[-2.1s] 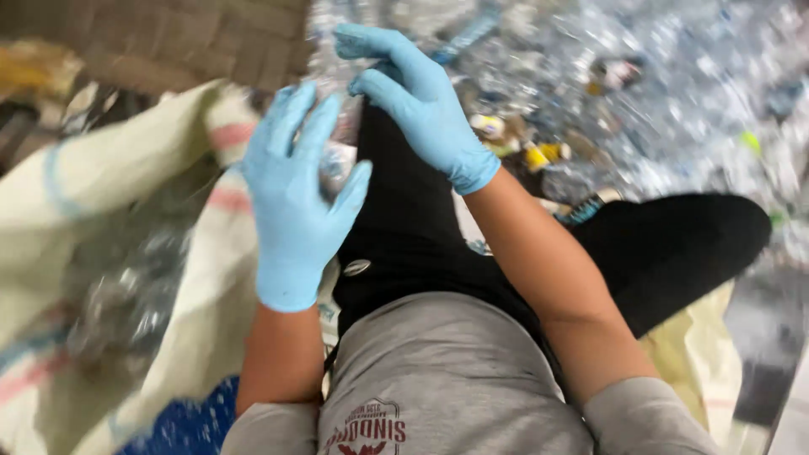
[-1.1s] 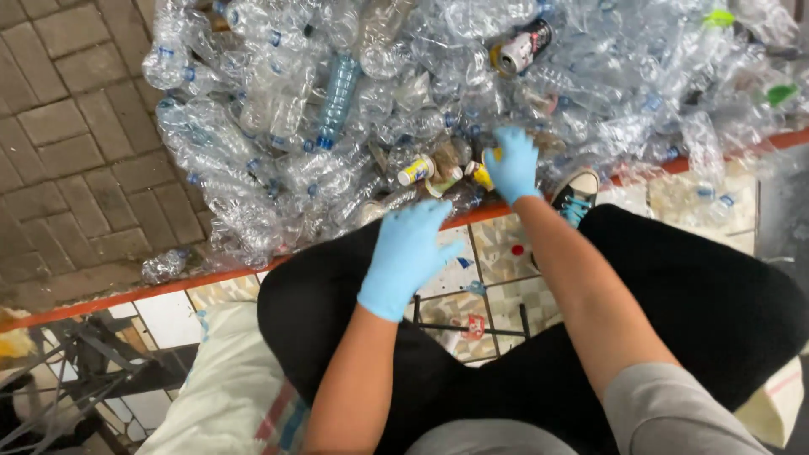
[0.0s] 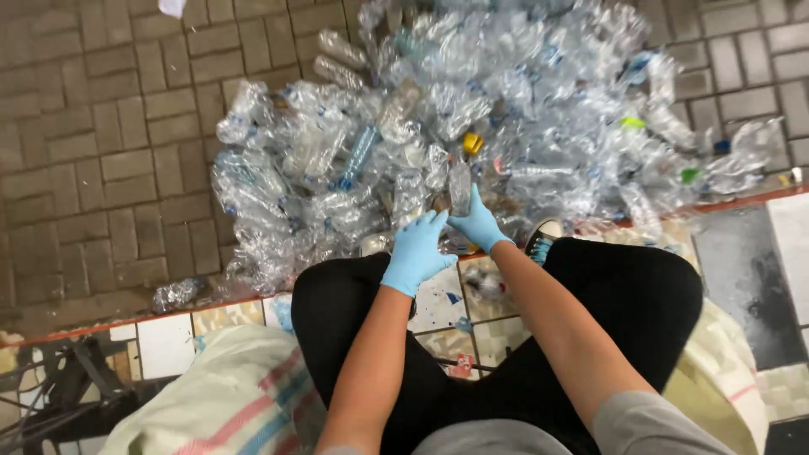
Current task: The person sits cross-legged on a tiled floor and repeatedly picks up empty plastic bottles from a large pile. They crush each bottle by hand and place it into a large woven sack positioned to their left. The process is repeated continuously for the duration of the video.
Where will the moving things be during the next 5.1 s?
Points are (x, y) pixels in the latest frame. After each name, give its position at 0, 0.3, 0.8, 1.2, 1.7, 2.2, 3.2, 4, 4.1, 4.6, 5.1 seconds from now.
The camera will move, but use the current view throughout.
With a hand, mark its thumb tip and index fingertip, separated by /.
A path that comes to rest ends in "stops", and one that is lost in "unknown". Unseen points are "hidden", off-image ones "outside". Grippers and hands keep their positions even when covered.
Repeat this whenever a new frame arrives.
clear plastic bottle with blue neck ring: (460, 187) (456, 244) (436, 279) (451, 268) (478, 341) (459, 297) (466, 322) (458, 314) (468, 336) (472, 401) (448, 276)
left hand: (456, 260)/(444, 214) (462, 266)/(459, 223) (442, 285)/(441, 259) (465, 301)/(434, 248) (471, 370)/(489, 346) (473, 305)/(465, 289) (475, 323)/(466, 335) (478, 316)/(472, 320) (490, 334)/(481, 346) (457, 386)/(468, 401) (464, 302)/(456, 297)
right hand: (442, 218)/(471, 186) (461, 204)/(446, 213) (445, 318)/(435, 253) (458, 269)/(464, 244) (502, 315)/(440, 264) (458, 251)/(459, 252) (464, 266)/(456, 279) (450, 275)/(446, 279) (463, 292)/(446, 307) (482, 350)/(469, 367) (424, 249)/(432, 258)

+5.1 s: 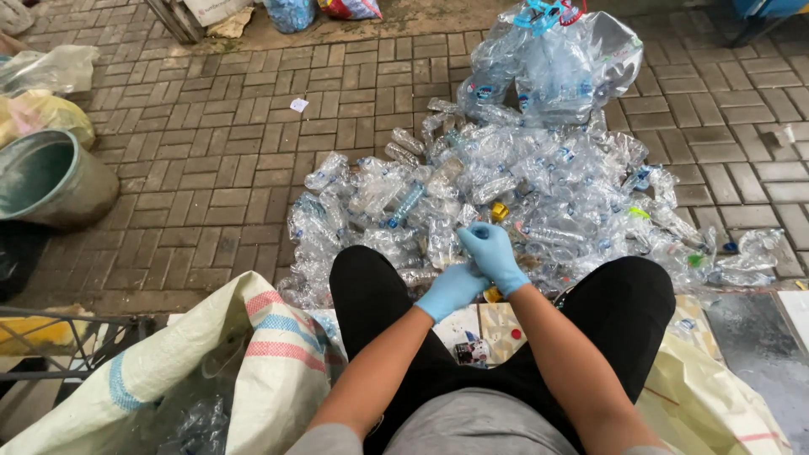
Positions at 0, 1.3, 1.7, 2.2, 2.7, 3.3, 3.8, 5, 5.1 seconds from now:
clear plastic bottle with blue neck ring: (474, 263) (487, 251) (476, 252) (470, 240) (412, 236) (181, 417) hidden hidden hidden
left hand: (486, 288)/(479, 290) (498, 275)/(485, 283) (469, 247)/(475, 277) (494, 261)/(468, 267) (427, 248)/(422, 253) (171, 451)/(154, 446) outside (510, 271)/(499, 246) (511, 273)/(500, 250)
right hand: (458, 233)/(463, 244) (503, 209)/(452, 206) (472, 200)/(462, 224) (458, 202)/(458, 220) (401, 194)/(398, 209) (145, 377)/(140, 383) (157, 395)/(130, 370) (513, 252)/(529, 215) (523, 255)/(539, 219)

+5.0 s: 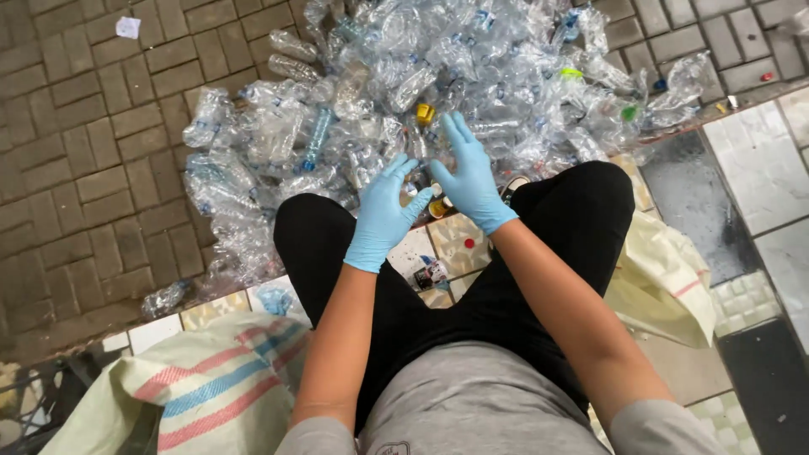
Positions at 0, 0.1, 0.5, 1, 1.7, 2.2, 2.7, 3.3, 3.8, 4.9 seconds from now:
clear plastic bottle with red neck ring: hidden hidden hidden hidden hidden hidden hidden hidden (378, 172) (401, 175)
left hand: (431, 191)/(414, 160) (433, 191)/(416, 162) (419, 197)/(402, 163) (390, 172)/(365, 129) (329, 147)/(301, 125) (319, 135)/(291, 111) (346, 144)/(326, 128) (358, 151)/(340, 138) (370, 157)/(358, 158) (425, 214)/(419, 202)
right hand: (431, 163)/(440, 111) (443, 162)/(453, 112) (461, 150)/(471, 107) (439, 141)/(438, 112) (378, 200)/(373, 186) (346, 223)/(344, 216) (358, 226)/(355, 213) (377, 250)/(369, 230) (395, 200)/(391, 169) (393, 188)/(392, 177)

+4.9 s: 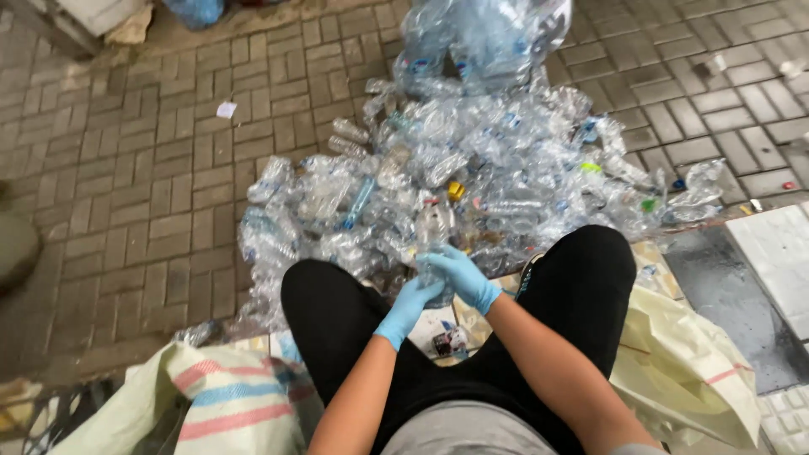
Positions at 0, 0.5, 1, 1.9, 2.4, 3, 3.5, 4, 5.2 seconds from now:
clear plastic bottle with red neck ring: (432, 246) (432, 245) (433, 261) (427, 263) (418, 269) (439, 271) (459, 278) (465, 285) (466, 275)
left hand: (453, 284)/(448, 275) (438, 269)/(437, 265) (437, 281)/(438, 287) (427, 273)/(426, 263) (426, 271)/(418, 266) (464, 296)/(430, 263) (465, 329)/(474, 293) (464, 318)/(482, 310) (460, 310)/(470, 302)
right hand: (424, 256)/(424, 248) (424, 262)/(429, 245) (426, 272)/(432, 264) (430, 277)/(437, 269) (416, 289)/(419, 258) (439, 255)/(451, 252) (474, 241)/(449, 221) (468, 259)/(453, 249) (465, 248)/(461, 245)

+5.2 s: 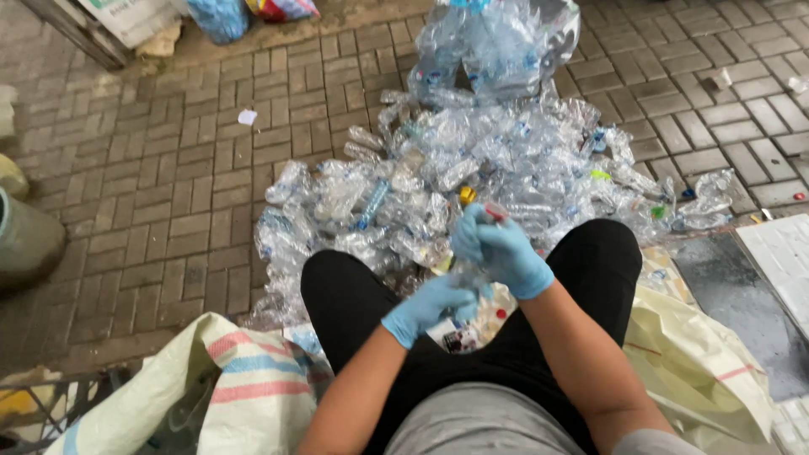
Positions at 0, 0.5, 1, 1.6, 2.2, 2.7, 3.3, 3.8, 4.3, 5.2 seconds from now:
clear plastic bottle with red neck ring: (474, 265) (452, 246) (451, 253) (448, 255) (468, 254) (470, 278) (455, 252) (448, 254) (311, 258) hidden
left hand: (469, 300)/(478, 294) (469, 276)/(455, 271) (468, 280)/(458, 275) (467, 283)/(455, 281) (480, 276)/(486, 283) (457, 298)/(468, 314) (465, 266)/(450, 263) (459, 278)/(456, 276) (318, 292)/(290, 275) outside
right hand: (474, 237)/(470, 235) (436, 239)/(449, 230) (430, 247)/(444, 239) (423, 254)/(439, 242) (471, 218)/(445, 211) (472, 248)/(458, 237) (437, 234)/(440, 233) (425, 239)/(428, 233) (326, 238)/(317, 209) (116, 448)/(43, 438)

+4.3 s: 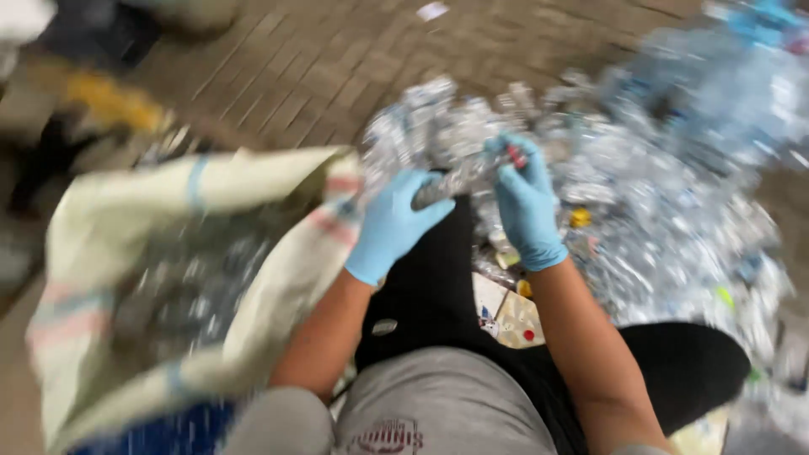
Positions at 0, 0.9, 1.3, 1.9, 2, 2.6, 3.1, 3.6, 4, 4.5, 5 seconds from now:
clear ribbed plastic bottle: (655, 271) (655, 271) (655, 271) (655, 271) (655, 271) (643, 298) (602, 262) (568, 269) (548, 290) (545, 293) (541, 292)
left hand: (451, 210)/(436, 179) (118, 334)/(65, 312) (331, 254)/(284, 189) (572, 250)/(590, 202) (574, 252)/(587, 208) (570, 270)/(569, 242) (570, 270)/(572, 238) (565, 284)/(569, 256) (545, 293)/(550, 269) (539, 294)/(539, 278) (540, 288)/(538, 275)
right hand: (491, 168)/(503, 136) (243, 217)/(208, 174) (332, 171)/(335, 114) (607, 243)/(618, 222) (611, 268)/(621, 252) (605, 303)/(610, 292) (581, 268)/(597, 261) (557, 276)/(573, 278) (540, 293)/(553, 288) (537, 296)/(546, 285) (541, 284)/(547, 285)

